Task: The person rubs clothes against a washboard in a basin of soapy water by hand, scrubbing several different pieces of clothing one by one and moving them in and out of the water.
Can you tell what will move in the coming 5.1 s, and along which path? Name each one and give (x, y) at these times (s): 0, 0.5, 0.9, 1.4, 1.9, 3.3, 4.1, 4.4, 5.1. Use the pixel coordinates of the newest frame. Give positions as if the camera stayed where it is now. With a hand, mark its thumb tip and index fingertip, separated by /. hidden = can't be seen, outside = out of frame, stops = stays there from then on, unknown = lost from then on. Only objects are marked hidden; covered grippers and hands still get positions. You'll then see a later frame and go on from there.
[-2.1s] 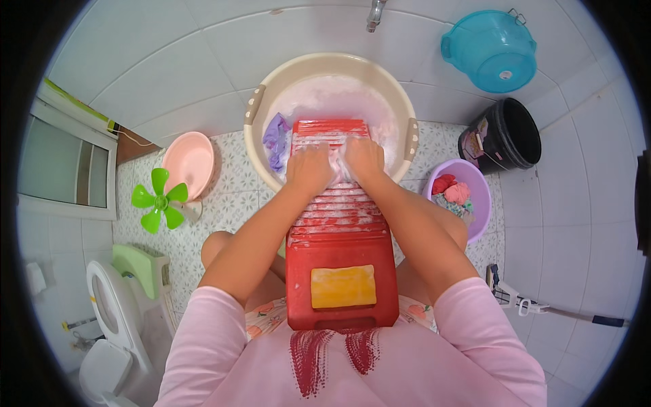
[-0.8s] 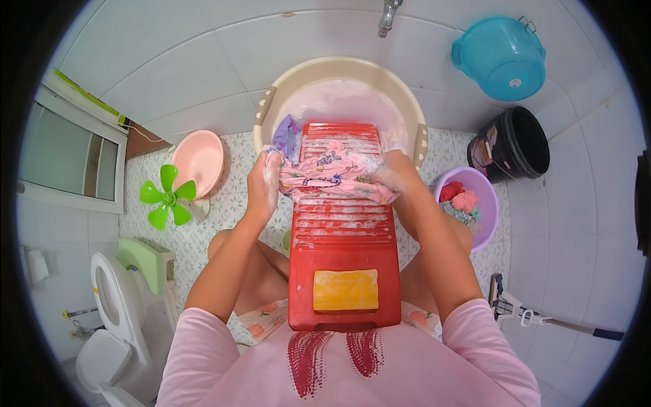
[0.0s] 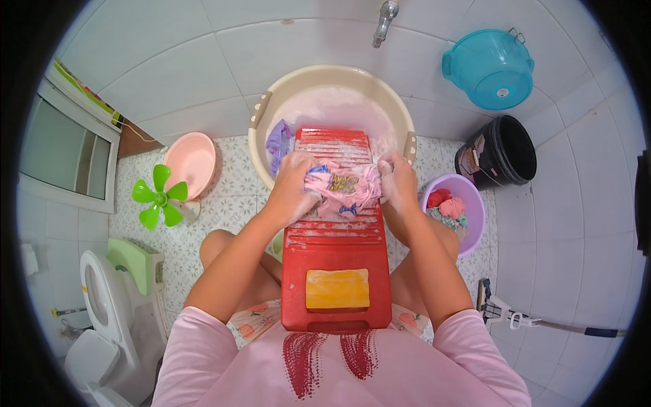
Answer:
pink printed garment: (343, 184) (331, 178) (334, 178) (329, 175) (336, 192) (337, 160) (336, 162) (342, 197) (335, 170)
left hand: (316, 189)/(317, 165) (336, 186)/(325, 173) (335, 189)/(324, 175) (329, 181)/(317, 171) (323, 206)/(311, 193) (329, 153)/(326, 147) (327, 156)/(326, 142) (336, 204)/(334, 194) (323, 159)/(317, 154)
right hand: (379, 165)/(384, 161) (343, 158)/(348, 161) (347, 199)/(350, 199) (338, 161)/(344, 155) (353, 207)/(353, 194) (346, 147)/(346, 149) (347, 151)/(349, 149) (347, 205)/(352, 197) (346, 161)/(348, 157)

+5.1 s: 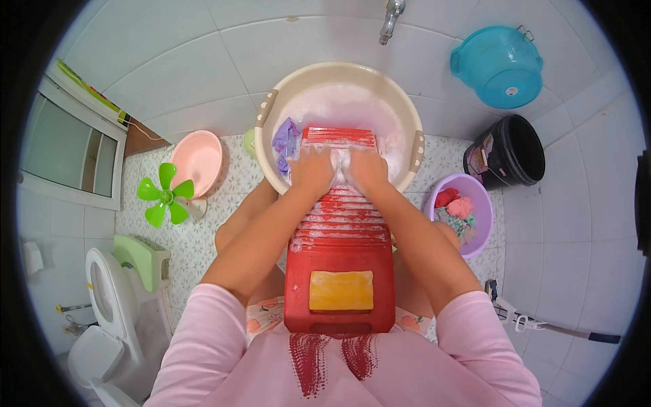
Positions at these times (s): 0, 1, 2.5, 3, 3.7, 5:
pink printed garment: (341, 169) (341, 192) (353, 171) (338, 184) (337, 177) (335, 164)
left hand: (328, 158)/(322, 153) (333, 197)/(328, 185) (333, 180)/(333, 151) (331, 183)/(340, 173) (327, 176)/(316, 159) (327, 178)/(317, 158)
right hand: (352, 159)/(354, 155) (352, 198)/(357, 191) (374, 169)/(377, 158) (345, 201)/(354, 189) (344, 198)/(349, 179) (347, 166)/(350, 150)

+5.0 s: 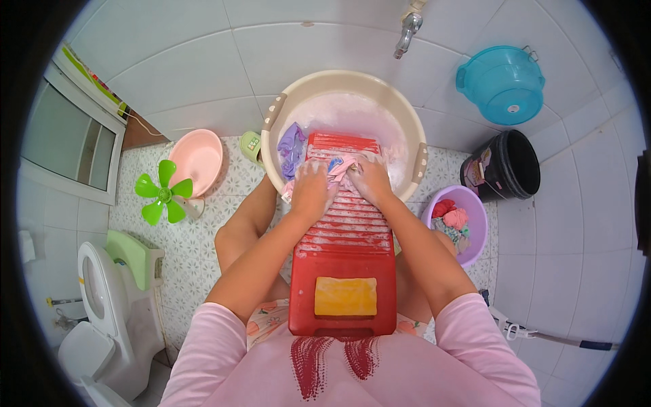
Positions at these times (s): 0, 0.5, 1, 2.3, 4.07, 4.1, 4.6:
pink printed garment: (339, 171) (345, 209) (347, 170) (349, 195) (350, 178) (350, 180) (349, 194)
left hand: (330, 184)/(322, 164) (328, 205)/(331, 185) (335, 162)/(336, 145) (345, 197)/(347, 174) (349, 166)/(345, 157) (349, 166)/(345, 157) (347, 196)/(343, 185)
right hand: (350, 173)/(353, 158) (366, 207)/(361, 195) (352, 153)/(359, 152) (359, 180)/(359, 176) (361, 158)/(362, 157) (361, 159)/(362, 158) (357, 188)/(359, 181)

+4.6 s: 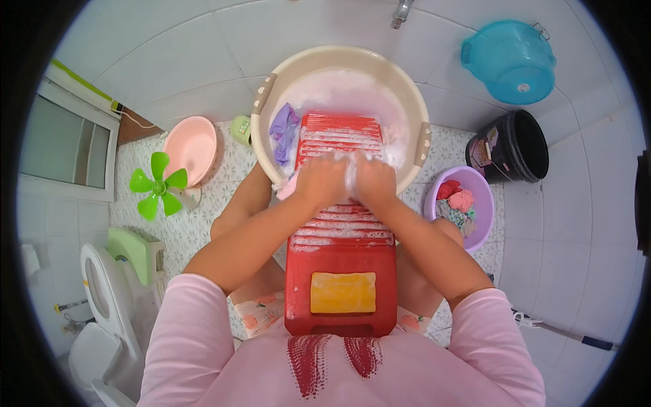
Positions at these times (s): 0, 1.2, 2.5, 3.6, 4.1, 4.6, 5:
pink printed garment: (349, 178) (351, 176) (338, 195) (341, 161) (339, 177) (346, 169) (344, 151)
left hand: (347, 180)/(343, 169) (336, 164)/(335, 153) (323, 208)/(315, 190) (336, 148)/(328, 142) (338, 201)/(333, 195) (343, 197)/(335, 194) (341, 142)/(333, 139)
right hand: (357, 171)/(360, 164) (361, 156)/(364, 152) (353, 202)/(362, 193) (349, 164)/(356, 149) (348, 173)/(353, 153) (354, 165)/(359, 146) (351, 161)/(358, 145)

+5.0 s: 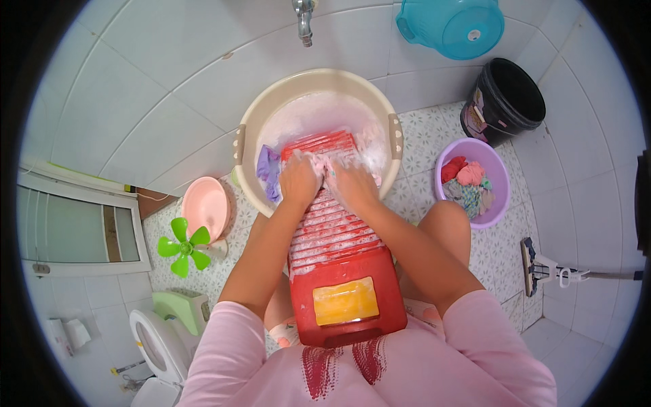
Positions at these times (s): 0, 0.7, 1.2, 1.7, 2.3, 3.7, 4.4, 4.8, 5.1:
pink printed garment: (323, 171) (325, 170) (323, 194) (298, 178) (319, 181) (321, 191) (320, 204) (320, 166) (322, 200)
left hand: (318, 164)/(312, 163) (316, 163)/(312, 158) (320, 211)/(317, 207) (262, 163)/(274, 154) (291, 156)/(299, 149) (309, 178)/(309, 168) (309, 174)/(308, 170) (310, 171)/(309, 169) (299, 178)/(299, 173)
right hand: (332, 178)/(334, 160) (330, 179)/(327, 156) (331, 186)/(328, 167) (334, 192)/(332, 160) (345, 180)/(347, 164) (334, 209)/(331, 193) (337, 221)/(334, 208) (326, 161)/(331, 155) (349, 221)/(342, 206)

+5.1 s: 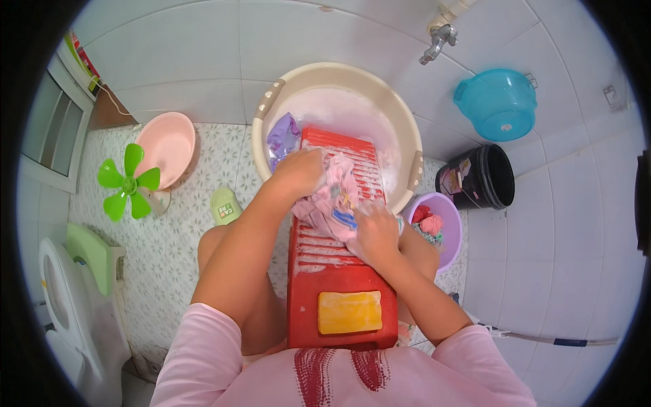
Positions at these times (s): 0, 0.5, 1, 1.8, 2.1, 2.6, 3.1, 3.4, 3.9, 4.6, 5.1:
pink printed garment: (335, 198) (349, 176) (362, 179) (356, 172) (356, 194) (350, 173) (348, 209) (345, 194) (343, 194) (340, 189) (341, 202)
left hand: (321, 166)/(317, 161) (335, 179)/(352, 151) (374, 163)/(380, 151) (349, 175)/(341, 161) (344, 186)/(338, 165) (330, 173)/(322, 151) (342, 203)/(342, 194) (343, 180)/(340, 167) (342, 212)/(338, 199) (341, 186)/(332, 179) (342, 230)/(334, 224)
right hand: (354, 230)/(354, 213) (353, 184)/(355, 171) (377, 189)/(379, 165) (361, 158)/(370, 166) (361, 212)/(369, 216) (366, 170)/(359, 168) (364, 210)/(362, 206) (359, 189)/(362, 182) (351, 185)/(351, 172) (339, 176)/(345, 175) (354, 191)/(350, 179)

